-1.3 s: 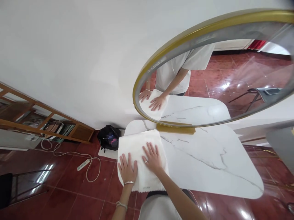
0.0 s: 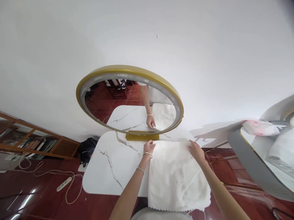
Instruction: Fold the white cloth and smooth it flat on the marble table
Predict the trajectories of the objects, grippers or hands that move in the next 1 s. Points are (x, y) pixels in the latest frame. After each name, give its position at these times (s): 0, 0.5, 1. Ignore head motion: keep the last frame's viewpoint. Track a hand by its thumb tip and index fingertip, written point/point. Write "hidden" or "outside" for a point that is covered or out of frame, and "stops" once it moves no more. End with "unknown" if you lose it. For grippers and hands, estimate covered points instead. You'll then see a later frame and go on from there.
white cloth: (177, 174) (166, 135) (162, 109)
left hand: (155, 144)/(155, 144) (142, 121)/(142, 121) (172, 94)/(176, 86)
right hand: (192, 147)/(188, 142) (199, 126)/(198, 121) (178, 111)/(185, 108)

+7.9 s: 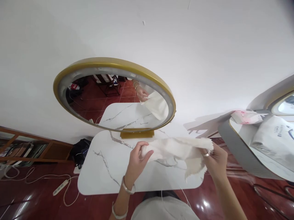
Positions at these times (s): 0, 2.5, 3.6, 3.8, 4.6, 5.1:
white cloth: (179, 152) (194, 216) (169, 158) (168, 155) (175, 149) (172, 163)
left hand: (151, 151)/(148, 145) (124, 184)/(129, 181) (159, 138)/(153, 130) (159, 134)/(154, 129) (169, 135)/(168, 128) (168, 150)/(167, 140)
right hand: (197, 147)/(195, 145) (241, 175)/(237, 167) (168, 140)/(168, 133) (162, 138)/(161, 131) (172, 135)/(172, 127) (175, 155)/(175, 145)

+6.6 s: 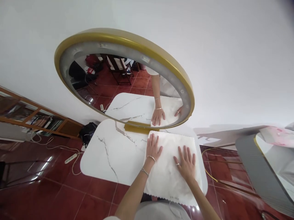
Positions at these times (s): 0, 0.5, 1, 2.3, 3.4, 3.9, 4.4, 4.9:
white cloth: (171, 166) (150, 159) (136, 157) (116, 150) (103, 163) (110, 143) (109, 160) (134, 169)
left hand: (161, 147)/(158, 136) (141, 141)/(139, 132) (130, 140)/(130, 131) (117, 135)/(115, 128) (102, 152)/(100, 145) (109, 133)/(108, 127) (102, 165)/(99, 156) (127, 145)/(127, 145)
right hand: (176, 157)/(180, 147) (139, 173)/(138, 160) (126, 170)/(125, 158) (122, 139)/(124, 130) (102, 167)/(102, 154) (110, 140)/(112, 132) (110, 167)/(108, 156) (142, 166)/(141, 156)

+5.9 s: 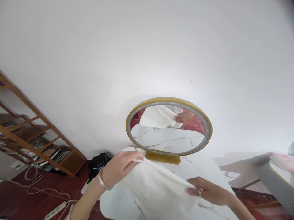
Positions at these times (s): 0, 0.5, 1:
white cloth: (161, 193) (175, 167) (194, 118)
left hand: (138, 160)/(143, 164) (142, 149)/(139, 153) (171, 90)/(171, 87)

